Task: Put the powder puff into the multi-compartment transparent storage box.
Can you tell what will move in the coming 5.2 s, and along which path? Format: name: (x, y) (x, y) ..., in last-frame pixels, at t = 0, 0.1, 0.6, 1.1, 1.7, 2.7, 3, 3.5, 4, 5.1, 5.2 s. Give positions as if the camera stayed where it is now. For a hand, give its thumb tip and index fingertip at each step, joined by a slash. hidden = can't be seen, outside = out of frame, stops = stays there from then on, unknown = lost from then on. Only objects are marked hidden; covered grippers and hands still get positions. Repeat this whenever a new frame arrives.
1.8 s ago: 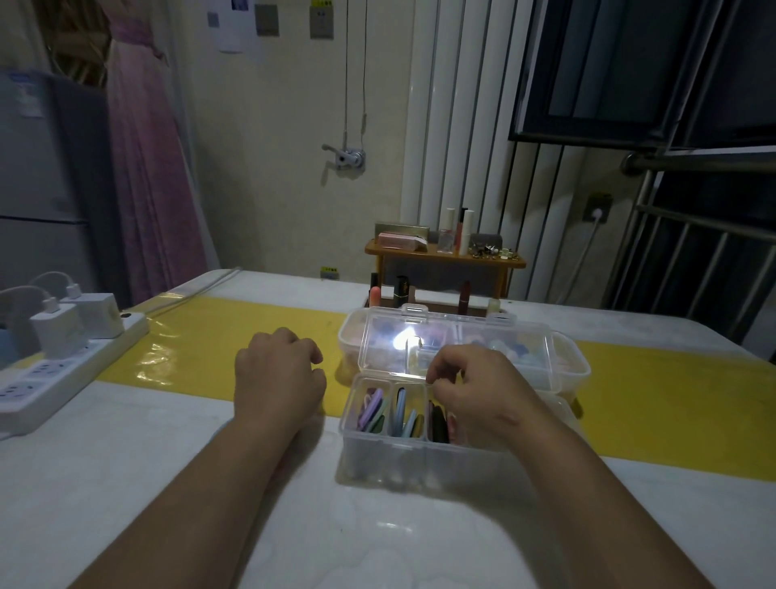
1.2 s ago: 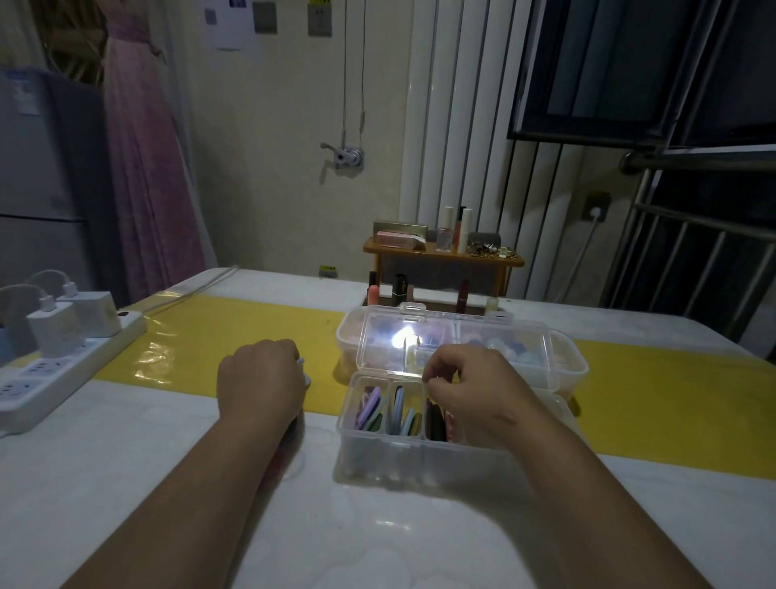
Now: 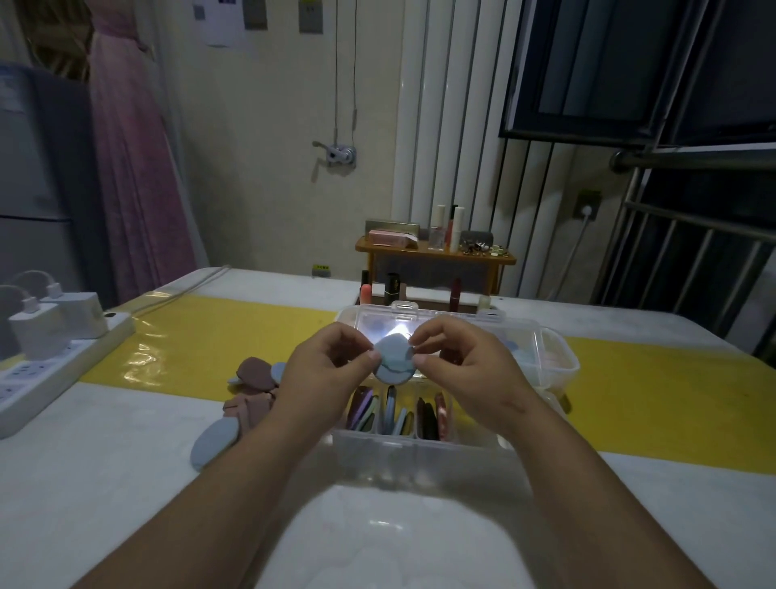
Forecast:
light blue powder puff: (394, 359) (401, 363) (463, 394) (459, 412) (444, 427) stops
mauve teardrop powder puff: (255, 373) (255, 373) (255, 373) (255, 373) (255, 373) hidden hidden (292, 333) (381, 349) (458, 418) (456, 420)
left hand: (376, 353)/(373, 352) (375, 353)/(374, 353) (349, 373)/(364, 366) (338, 368)/(355, 362) (339, 367)/(354, 362) (268, 368)/(272, 343) (259, 377)/(270, 358) (276, 347)/(288, 340) (357, 353)/(365, 341) (340, 365)/(358, 352) (340, 366)/(358, 352)
right hand: (415, 352)/(407, 344) (424, 350)/(409, 346) (456, 350)/(462, 366) (444, 367)/(448, 380) (438, 375)/(437, 388) (431, 370)/(419, 373) (429, 370)/(419, 370) (433, 365)/(420, 366) (419, 358)/(404, 338) (438, 372)/(435, 394) (438, 376)/(432, 394)

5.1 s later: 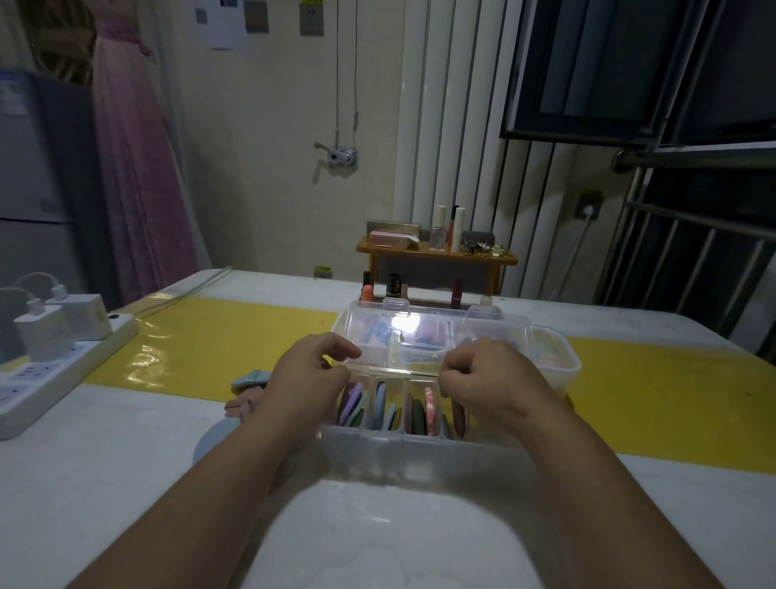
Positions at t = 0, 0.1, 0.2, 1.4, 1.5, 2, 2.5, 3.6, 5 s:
pale grey-blue powder puff: (251, 380) (251, 380) (251, 380) hidden hidden hidden (290, 343) (460, 374) (460, 419)
left hand: (342, 366)/(360, 353) (341, 366)/(360, 353) (342, 367)/(359, 353) (284, 368)/(303, 339) (279, 375)/(285, 345) (264, 379)/(268, 357) (281, 331)/(282, 327) (349, 356)/(356, 351) (336, 368)/(351, 360)
right hand: (439, 372)/(437, 394) (440, 376)/(433, 394) (438, 380)/(432, 393) (438, 375)/(425, 378) (435, 374)/(422, 375) (429, 375)/(419, 376) (433, 362)/(421, 358) (456, 342)/(457, 359) (453, 387)/(442, 387)

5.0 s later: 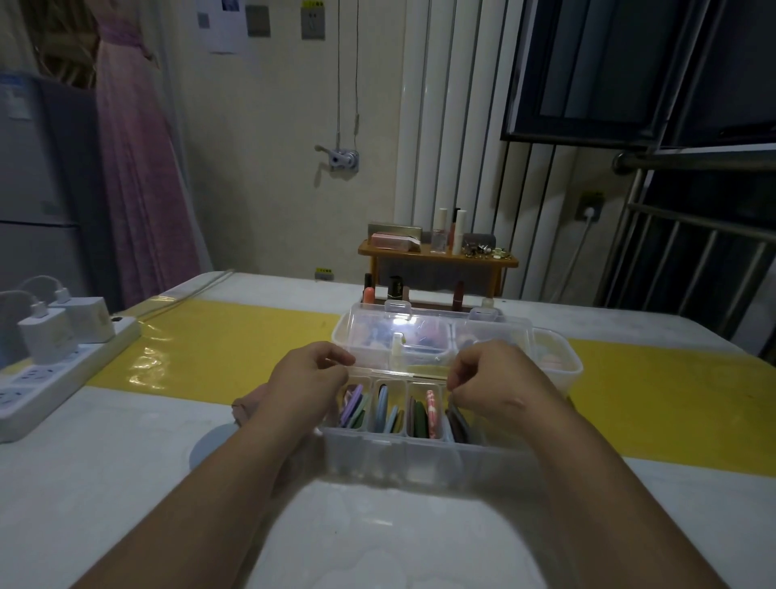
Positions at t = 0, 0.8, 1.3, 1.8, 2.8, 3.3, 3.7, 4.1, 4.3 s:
round blue puff with dark ribbon: (302, 388) (302, 388) (311, 389) (313, 343) (394, 353) (395, 352) (428, 351) (484, 378) (486, 399)
left hand: (338, 370)/(353, 362) (280, 353)/(298, 336) (316, 381)/(313, 373) (303, 347)/(307, 333) (377, 373)/(382, 361) (380, 380)/(386, 358) (373, 372)/(375, 364) (368, 374)/(370, 373) (365, 373)/(369, 374)
right hand: (454, 390)/(444, 389) (433, 375)/(416, 371) (430, 375)/(414, 371) (433, 374)/(417, 370) (421, 357)/(402, 346) (419, 356)/(403, 347) (441, 344)/(434, 340) (477, 345)/(473, 357) (474, 366)/(473, 382)

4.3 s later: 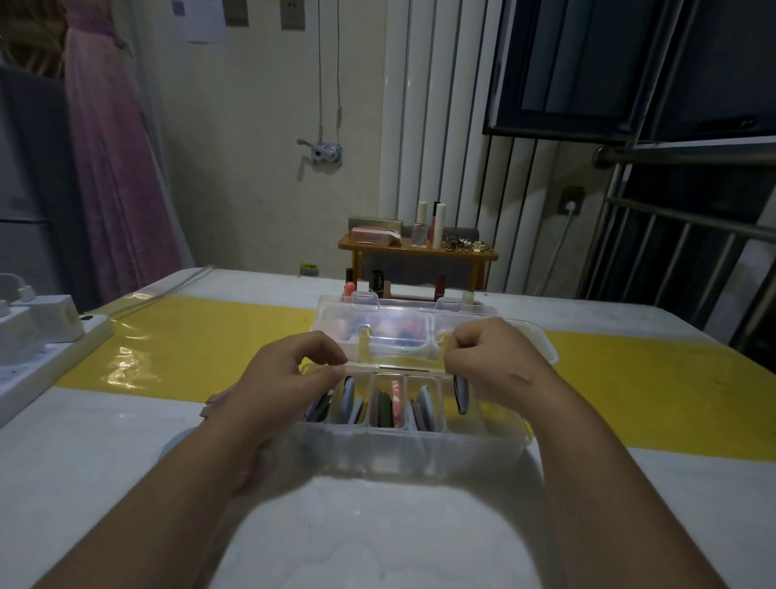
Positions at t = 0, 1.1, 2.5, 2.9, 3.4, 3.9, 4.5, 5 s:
round blue puff with dark ribbon: (461, 391) (446, 419) stops
olive teardrop puff with ribbon: hidden hidden hidden hidden (280, 355) (275, 329) (319, 320) (360, 345)
left hand: (341, 367)/(344, 368) (338, 369)/(344, 366) (257, 376)/(253, 364) (251, 369)/(260, 366) (251, 352)/(266, 342) (248, 338)/(257, 331) (297, 328)/(306, 318) (335, 351)/(345, 340)
right hand: (449, 358)/(448, 374) (442, 382)/(441, 393) (406, 371)/(399, 375) (404, 373)/(397, 377) (403, 372)/(396, 376) (403, 373)/(396, 377) (402, 366)/(395, 370) (392, 357)/(366, 334)

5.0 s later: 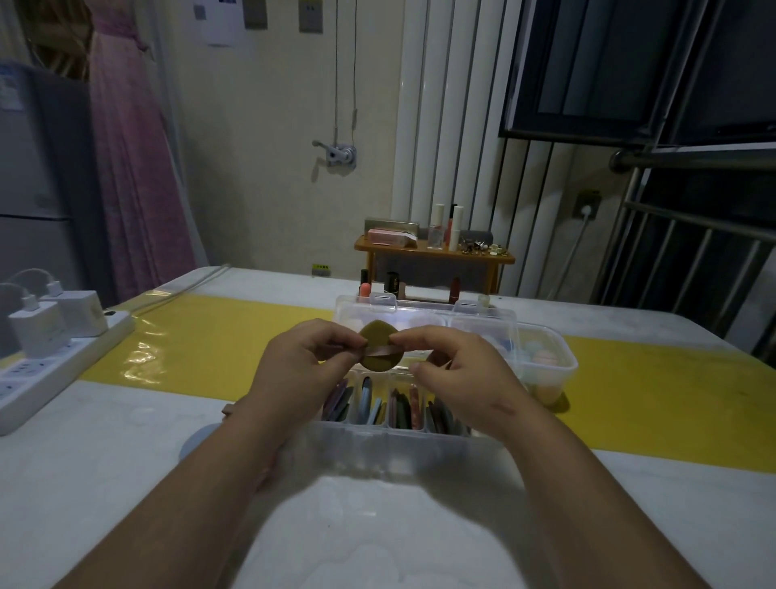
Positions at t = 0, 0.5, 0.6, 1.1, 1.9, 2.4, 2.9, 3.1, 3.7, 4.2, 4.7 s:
olive teardrop puff with ribbon: (380, 346) (402, 348) (418, 346) (478, 376) (484, 406) (483, 417) (481, 423) (479, 424) (481, 426) (482, 420) (482, 420)
left hand: (354, 351)/(366, 341) (362, 358)/(374, 349) (359, 357)/(369, 350) (358, 367)/(370, 360) (355, 370)/(368, 365) (356, 371)/(369, 365) (345, 362)/(360, 357) (338, 356)/(352, 352) (262, 368)/(286, 352) (286, 389)/(276, 408) (283, 394)/(288, 396)
right hand: (411, 358)/(386, 335) (420, 340)/(409, 334) (434, 334)/(424, 329) (475, 337)/(469, 350) (468, 367)/(471, 372) (464, 382)/(462, 390) (467, 394)/(458, 399) (468, 392)/(461, 398) (467, 403)/(462, 400) (470, 380)/(454, 379) (462, 371)/(445, 370)

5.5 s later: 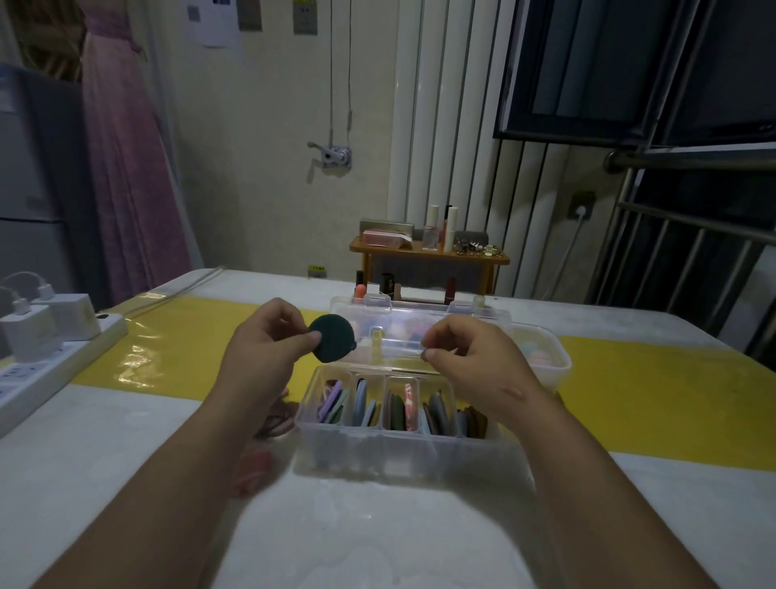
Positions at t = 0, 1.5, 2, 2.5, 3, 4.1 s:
dark green round powder puff: (331, 338) (475, 420) (475, 424) (473, 422) (473, 422) hidden
dusty pink powder puff: (276, 419) (276, 419) (276, 419) hidden hidden (374, 350)
left hand: (316, 334)/(304, 335) (320, 344)/(322, 345) (266, 368)/(301, 355) (285, 388)/(283, 372) (282, 384)/(266, 383) (343, 346)/(349, 342)
right hand: (425, 345)/(417, 342) (460, 389)/(457, 396) (461, 397)/(456, 378) (453, 370)/(447, 380) (435, 359)/(423, 363) (398, 351)/(379, 344)

